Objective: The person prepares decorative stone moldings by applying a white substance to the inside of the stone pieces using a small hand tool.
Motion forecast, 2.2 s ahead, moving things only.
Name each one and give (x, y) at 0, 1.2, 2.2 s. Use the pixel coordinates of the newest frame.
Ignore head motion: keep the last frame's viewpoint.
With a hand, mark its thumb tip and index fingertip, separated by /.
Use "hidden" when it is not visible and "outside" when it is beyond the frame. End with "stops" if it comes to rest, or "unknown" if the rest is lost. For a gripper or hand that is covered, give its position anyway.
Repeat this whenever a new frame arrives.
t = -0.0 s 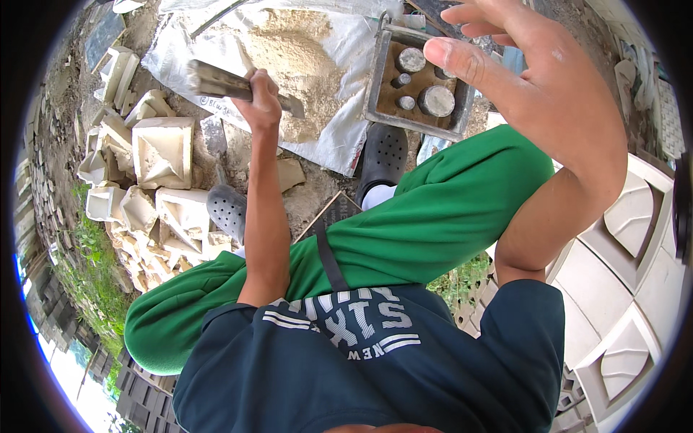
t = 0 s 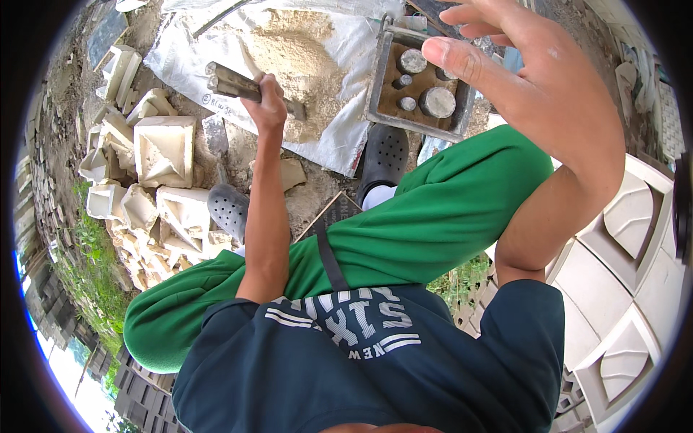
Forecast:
flat metal plastering trowel: (251, 91) (234, 95) (232, 106)
left hand: (266, 73)/(266, 93) (257, 76)/(256, 95) (244, 90)/(244, 111)
right hand: (420, 53)/outside (393, 36)/outside (403, 63)/(441, 1)

